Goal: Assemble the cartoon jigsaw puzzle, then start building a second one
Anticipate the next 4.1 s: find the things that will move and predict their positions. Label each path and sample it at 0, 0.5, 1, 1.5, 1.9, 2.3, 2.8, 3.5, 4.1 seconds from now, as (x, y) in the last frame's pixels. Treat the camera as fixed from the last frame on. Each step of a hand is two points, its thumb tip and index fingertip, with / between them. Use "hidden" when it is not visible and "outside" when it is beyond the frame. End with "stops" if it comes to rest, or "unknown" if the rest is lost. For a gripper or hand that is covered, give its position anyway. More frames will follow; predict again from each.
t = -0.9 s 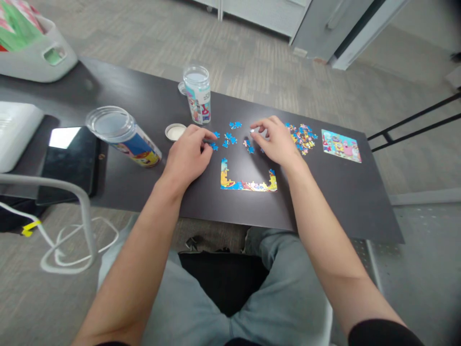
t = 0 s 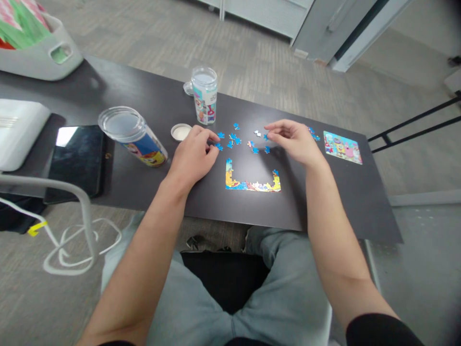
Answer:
blue jigsaw piece: (267, 136) (280, 161) (275, 158) (275, 156) (274, 156) (262, 153) stops
blue jigsaw piece: (221, 136) (221, 136) (221, 136) (221, 136) (221, 136) (221, 136) (221, 136) (221, 136) (223, 146)
left hand: (211, 149)/(218, 145) (212, 147)/(217, 144) (220, 144)/(216, 144) (217, 148)/(216, 144) (217, 149)/(216, 145) (220, 150)/(221, 144) (226, 152)/(223, 147) (214, 149)/(216, 146) (223, 151)/(228, 144)
right hand: (266, 137)/(264, 130) (276, 162)/(280, 162) (282, 155)/(281, 152) (275, 162)/(277, 160) (273, 159)/(278, 157) (267, 154)/(265, 155) (262, 157)/(261, 156) stops

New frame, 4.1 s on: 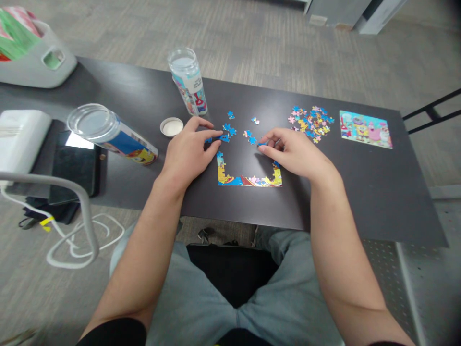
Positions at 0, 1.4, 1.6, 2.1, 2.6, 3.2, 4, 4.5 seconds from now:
blue jigsaw piece: (259, 146) (265, 143) (267, 148) (265, 157) (262, 155) (273, 151) (275, 153) (277, 154)
blue jigsaw piece: (225, 137) (258, 163) (259, 161) (259, 159) (259, 159) (272, 154) (274, 159) (275, 160)
left hand: (217, 144)/(223, 137) (250, 166)/(254, 161) (254, 164)/(254, 161) (253, 162)/(254, 159) (254, 162)/(256, 159) (245, 145)/(244, 147) (244, 144)/(242, 146) (256, 164)/(252, 159)
right hand: (259, 150)/(260, 149) (268, 147)/(269, 146) (268, 152)/(271, 149) (264, 159)/(263, 157) (258, 155)/(258, 152) (271, 153)/(277, 150) (274, 158)/(276, 156) (274, 161)/(274, 158)

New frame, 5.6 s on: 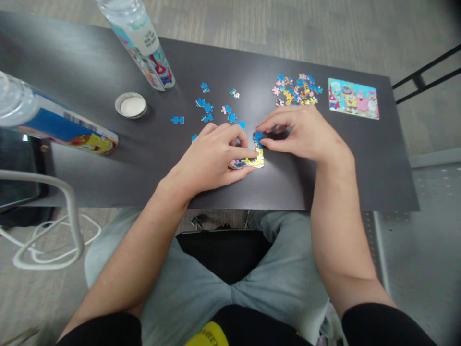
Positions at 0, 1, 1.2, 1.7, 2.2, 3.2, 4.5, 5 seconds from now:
blue jigsaw piece: (259, 136) (257, 130) (257, 130) (257, 130) (255, 128) (253, 128) (255, 129) (256, 131)
left hand: (249, 166)/(255, 161) (250, 166)/(255, 162) (250, 167)/(256, 161) (254, 170)/(266, 152) (260, 172)/(263, 154) (259, 170)/(261, 152) (259, 169)/(259, 155) (184, 111)/(185, 113)
right hand: (258, 145)/(256, 140) (254, 143)/(255, 125) (252, 139)/(255, 125) (253, 132)/(256, 125) (250, 131)/(255, 124) (248, 134)/(255, 129) (251, 132)/(263, 127) (255, 135)/(264, 131)

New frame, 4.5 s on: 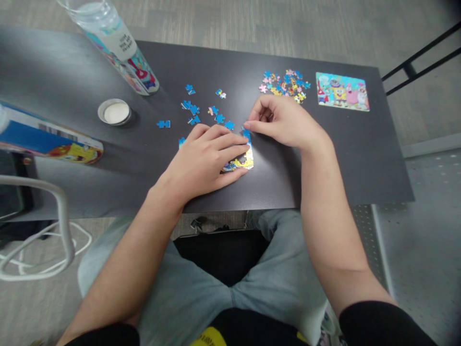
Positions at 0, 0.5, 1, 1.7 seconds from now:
left hand: (250, 169)/(250, 155) (168, 115)/(170, 117) (164, 129)/(170, 129) (171, 127)/(169, 127)
right hand: (240, 132)/(252, 127) (245, 135)/(253, 130) (242, 129)/(243, 126) (233, 117)/(230, 113)

